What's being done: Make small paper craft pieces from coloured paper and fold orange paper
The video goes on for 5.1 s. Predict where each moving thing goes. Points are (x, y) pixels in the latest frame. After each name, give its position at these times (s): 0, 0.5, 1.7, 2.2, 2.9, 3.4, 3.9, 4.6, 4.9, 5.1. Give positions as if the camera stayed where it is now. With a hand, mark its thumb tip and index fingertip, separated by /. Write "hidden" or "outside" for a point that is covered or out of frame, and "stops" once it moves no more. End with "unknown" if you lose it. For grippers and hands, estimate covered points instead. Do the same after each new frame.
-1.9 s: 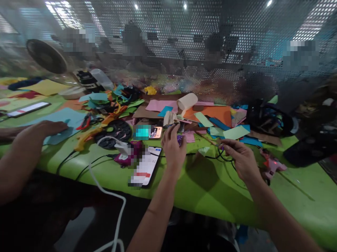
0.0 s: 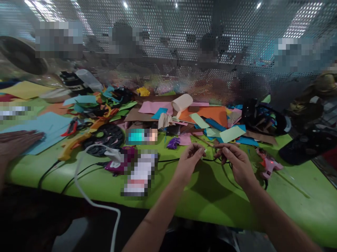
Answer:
green and brown paper ice-cream cone: (203, 155) (203, 155) (203, 155) (203, 155) (203, 155) (203, 155) (203, 155) (206, 151) (215, 153) (217, 154)
left hand: (208, 149)/(204, 151) (205, 147)/(205, 149) (201, 146)/(202, 148) (199, 144)/(201, 148) (205, 146)/(203, 155) (214, 154)/(206, 159) (205, 158)/(193, 152) (213, 161)/(203, 149) (216, 158)/(216, 151) (219, 159)/(218, 151)
right hand: (224, 149)/(218, 148) (224, 150)/(218, 148) (224, 149)/(218, 148) (225, 149)/(218, 148) (213, 157)/(212, 150) (210, 159)/(208, 157) (222, 151)/(222, 149) (225, 148)/(225, 145) (229, 145)/(228, 143) (230, 144)/(228, 142)

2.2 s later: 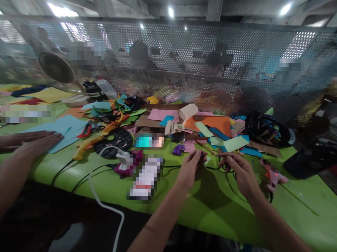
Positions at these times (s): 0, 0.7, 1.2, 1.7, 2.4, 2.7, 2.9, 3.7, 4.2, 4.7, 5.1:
green and brown paper ice-cream cone: (206, 160) (206, 160) (206, 160) (206, 160) (208, 158) (217, 160) (219, 161) (219, 161) (219, 162) (219, 166) (221, 167)
tiny purple paper scrap: hidden hidden hidden hidden (224, 154) (228, 152) (230, 152) (229, 152) (227, 153) (231, 155) (230, 157)
left hand: (202, 150)/(204, 155) (208, 153)/(206, 162) (216, 161)/(209, 166) (207, 166)/(196, 159) (215, 168)/(206, 156) (219, 165)/(218, 158) (221, 167)/(220, 159) (220, 167)/(221, 163) (221, 168)/(222, 163) (218, 168)/(221, 163) (220, 170)/(224, 166)
right hand: (227, 157)/(220, 156) (215, 164)/(214, 157) (212, 166)/(210, 164) (224, 158)/(224, 157) (227, 156)/(227, 153) (231, 153)/(230, 151) (232, 152)/(230, 150) (230, 154)/(229, 152) (229, 155)/(229, 154) (231, 159)/(230, 149) (231, 161)/(232, 158)

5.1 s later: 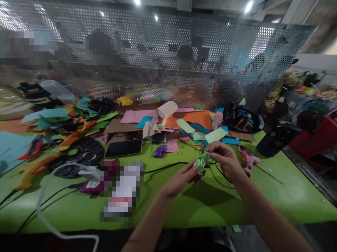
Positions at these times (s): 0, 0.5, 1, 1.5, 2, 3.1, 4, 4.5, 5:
crumpled purple paper: (160, 151) (160, 151) (160, 151) (160, 151) (160, 151) (163, 150) (187, 154) (192, 158) (194, 159)
green and brown paper ice-cream cone: (201, 163) (201, 160) (201, 160) (201, 163) (201, 160) (191, 161) stops
left hand: (200, 166)/(206, 161) (202, 168)/(202, 157) (205, 168)/(205, 160) (199, 166)/(207, 165) (203, 168)/(205, 161) (167, 150)/(157, 148) (188, 159)/(187, 150) (189, 161)/(188, 159) (190, 163)/(193, 161)
right hand: (209, 155)/(211, 152) (209, 153)/(209, 149) (207, 154)/(206, 146) (209, 156)/(209, 152) (209, 153)/(209, 152) (206, 152)/(202, 150) (197, 161)/(196, 151) (192, 164)/(194, 153) (195, 162)/(195, 159)

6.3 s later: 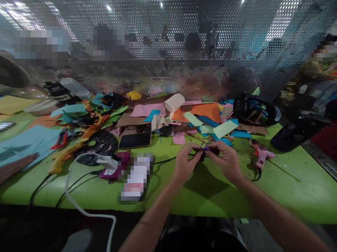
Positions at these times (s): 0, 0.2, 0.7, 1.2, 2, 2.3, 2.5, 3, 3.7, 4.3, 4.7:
crumpled purple paper: (204, 152) (205, 151) (205, 150) (206, 152) (203, 154) (183, 143) (179, 145) (168, 148) stops
thin purple paper strip: hidden hidden hidden hidden (211, 149) (214, 144) (208, 143) (202, 149) (193, 159) (190, 159) hidden
left hand: (201, 151)/(201, 151) (202, 151)/(203, 153) (200, 151)/(201, 152) (202, 151)/(202, 153) (201, 152)/(201, 154) (183, 143)/(184, 143) (171, 137)/(170, 137) (198, 145)/(197, 139) (189, 150)/(192, 155) (190, 159)/(196, 158) (175, 166)/(189, 146)
right hand: (206, 151)/(206, 151) (208, 151)/(209, 154) (206, 151)/(207, 148) (206, 151)/(208, 152) (205, 152)/(207, 150) (208, 147)/(210, 145) (206, 150)/(205, 144) (203, 157)/(194, 143) (195, 163)/(189, 161) (199, 154)/(197, 141) (171, 197)/(165, 160)

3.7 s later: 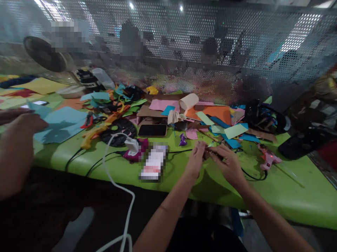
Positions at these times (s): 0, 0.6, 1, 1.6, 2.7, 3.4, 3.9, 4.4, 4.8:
left hand: (206, 141)/(206, 147) (208, 148)/(211, 149) (196, 151)/(206, 138) (194, 156)/(211, 138) (186, 148)/(202, 136) (188, 146)/(197, 134) (191, 145)/(199, 133) (186, 147)/(193, 132) (189, 145)/(192, 131)
right hand: (210, 154)/(204, 151) (216, 145)/(215, 134) (194, 173)/(191, 144) (201, 150)/(206, 123) (202, 135)/(205, 116) (182, 146)/(185, 124) (182, 145)/(183, 122) (179, 146)/(182, 126) (182, 144)/(186, 124)

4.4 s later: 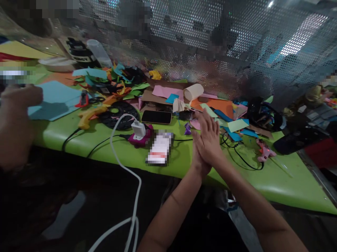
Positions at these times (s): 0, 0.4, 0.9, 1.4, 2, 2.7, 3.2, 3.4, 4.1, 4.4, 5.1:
green and brown paper ice-cream cone: hidden hidden hidden hidden hidden hidden hidden hidden (214, 139) (212, 139) (219, 133)
thin purple paper strip: hidden hidden hidden (202, 151) (200, 150) (198, 150) (202, 146) (204, 144) (237, 136) (232, 140) (227, 141)
left hand: (196, 135)/(202, 121) (199, 133)/(202, 120) (193, 138)/(196, 125) (195, 134)/(210, 124) (199, 133)/(209, 123) (199, 133)/(208, 124) (195, 132)/(211, 125) (199, 130)/(213, 125) (213, 144)/(208, 139) (211, 147)/(207, 142) (218, 142)/(217, 139)
right hand: (192, 132)/(195, 113) (194, 130)/(199, 111) (188, 141)/(192, 120) (198, 118)/(200, 103) (192, 129)/(196, 112) (193, 130)/(194, 115) (209, 130)/(205, 121) (205, 147)/(202, 141) (240, 135)/(238, 135) (233, 139)/(231, 139) (230, 142)/(228, 142)

